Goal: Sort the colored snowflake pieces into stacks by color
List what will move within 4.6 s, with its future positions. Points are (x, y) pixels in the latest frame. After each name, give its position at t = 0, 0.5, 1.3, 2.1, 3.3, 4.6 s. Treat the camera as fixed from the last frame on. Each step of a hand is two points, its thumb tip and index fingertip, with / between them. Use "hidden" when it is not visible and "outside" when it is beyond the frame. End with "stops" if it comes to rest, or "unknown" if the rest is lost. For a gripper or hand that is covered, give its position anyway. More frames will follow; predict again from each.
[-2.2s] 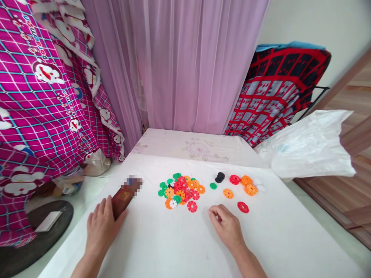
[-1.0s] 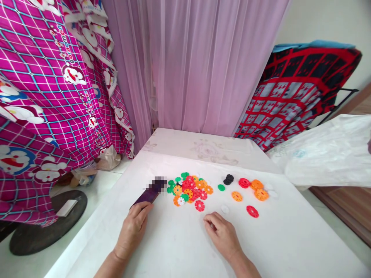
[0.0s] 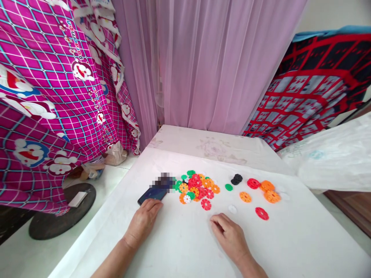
dark red smartphone: (156, 191) (156, 184) (140, 184) stops
red snowflake piece: (206, 204) (206, 204) (206, 204) (206, 204) (205, 205) (262, 210)
left hand: (157, 209)/(164, 206) (150, 191)/(151, 183) (180, 203)/(184, 193) (184, 202)/(190, 196) (186, 204)/(190, 202) (187, 203)/(189, 201)
right hand: (214, 222)/(211, 225) (215, 222)/(211, 226) (214, 220)/(210, 222) (213, 217)/(209, 216) (205, 208)/(207, 202) (261, 210)/(265, 212)

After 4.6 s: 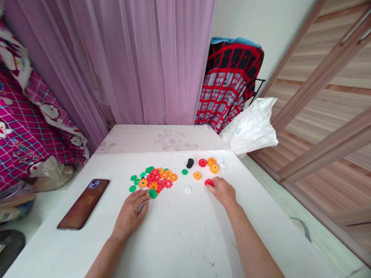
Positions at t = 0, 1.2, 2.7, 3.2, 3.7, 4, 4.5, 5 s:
red snowflake piece: (168, 184) (168, 184) (208, 183) (209, 183) (209, 183) (208, 184) (208, 184) hidden
red snowflake piece: hidden hidden (161, 186) (161, 186) (161, 186) (161, 188) (173, 186) (209, 183)
right hand: (209, 183)/(213, 184) (185, 190)/(183, 189) (213, 181)/(211, 180) (208, 186)/(207, 179) (197, 181)/(194, 177) (161, 193)/(157, 183) (174, 191)/(175, 185) (209, 184)/(212, 182)

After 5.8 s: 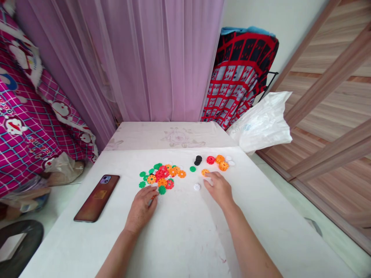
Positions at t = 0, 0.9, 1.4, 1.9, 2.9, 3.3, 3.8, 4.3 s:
red snowflake piece: (169, 184) (203, 182) (219, 180) stops
orange snowflake piece: hidden (162, 183) (162, 183) (162, 183) (162, 183) (162, 184) (165, 187) (181, 183)
left hand: (156, 197)/(159, 195) (140, 194)/(145, 186) (137, 190)/(138, 183) (139, 190)/(139, 184) (140, 190)/(142, 184) stops
right hand: (206, 180)/(204, 176) (204, 185)/(206, 181) (219, 182)/(221, 180) (219, 185)/(214, 174) (166, 182)/(167, 181) (168, 182)/(167, 181) (164, 193)/(165, 185) (182, 187)/(182, 178)

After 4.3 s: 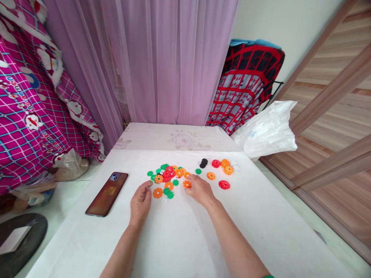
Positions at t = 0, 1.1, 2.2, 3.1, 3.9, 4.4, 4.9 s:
orange snowflake piece: (187, 184) (211, 175) stops
green snowflake piece: (170, 195) (170, 195) (196, 177) hidden (199, 170) hidden hidden
green snowflake piece: (176, 182) (176, 182) (176, 182) (176, 182) (190, 177) (199, 170) (199, 170)
right hand: (188, 188)/(189, 180) (211, 175)/(208, 173) (195, 180)/(196, 178) (195, 175)/(193, 174) (190, 180)/(192, 179) (201, 171)/(203, 172) (200, 172)/(201, 171)

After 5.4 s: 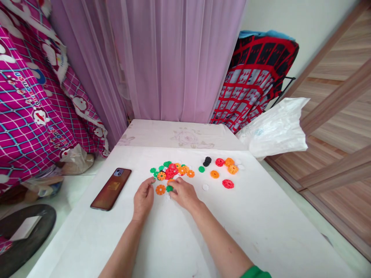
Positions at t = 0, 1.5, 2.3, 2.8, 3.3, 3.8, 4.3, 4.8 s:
green snowflake piece: (169, 188) (202, 168) stops
orange snowflake piece: (190, 174) (189, 174) (198, 174) (214, 172) stops
right hand: (171, 192)/(168, 187) (188, 177)/(193, 175) (204, 174)/(202, 174) (219, 172)/(216, 172) (215, 174)/(214, 167) (214, 176)/(211, 170) (184, 174)/(180, 171) (186, 175)/(184, 167)

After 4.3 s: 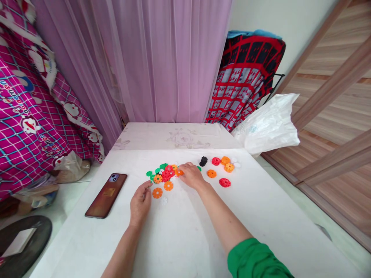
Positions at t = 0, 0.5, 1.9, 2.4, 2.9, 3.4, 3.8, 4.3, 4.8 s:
orange snowflake piece: (179, 172) (183, 172) (212, 173) (212, 173) (212, 173) hidden hidden hidden hidden
orange snowflake piece: hidden hidden (185, 171) (185, 171) (185, 171) (196, 172) (215, 172) (212, 173) (212, 173)
left hand: (149, 190)/(151, 184) (149, 190)/(151, 184) (167, 179)/(170, 173) (153, 184)/(155, 178) stops
right hand: (181, 175)/(177, 172) (183, 176)/(181, 168) (193, 188)/(189, 185) (182, 180)/(175, 176) (189, 176)/(181, 169) (197, 175)/(195, 163) (216, 175)/(216, 164) (215, 176)/(214, 165) (205, 170)/(201, 165)

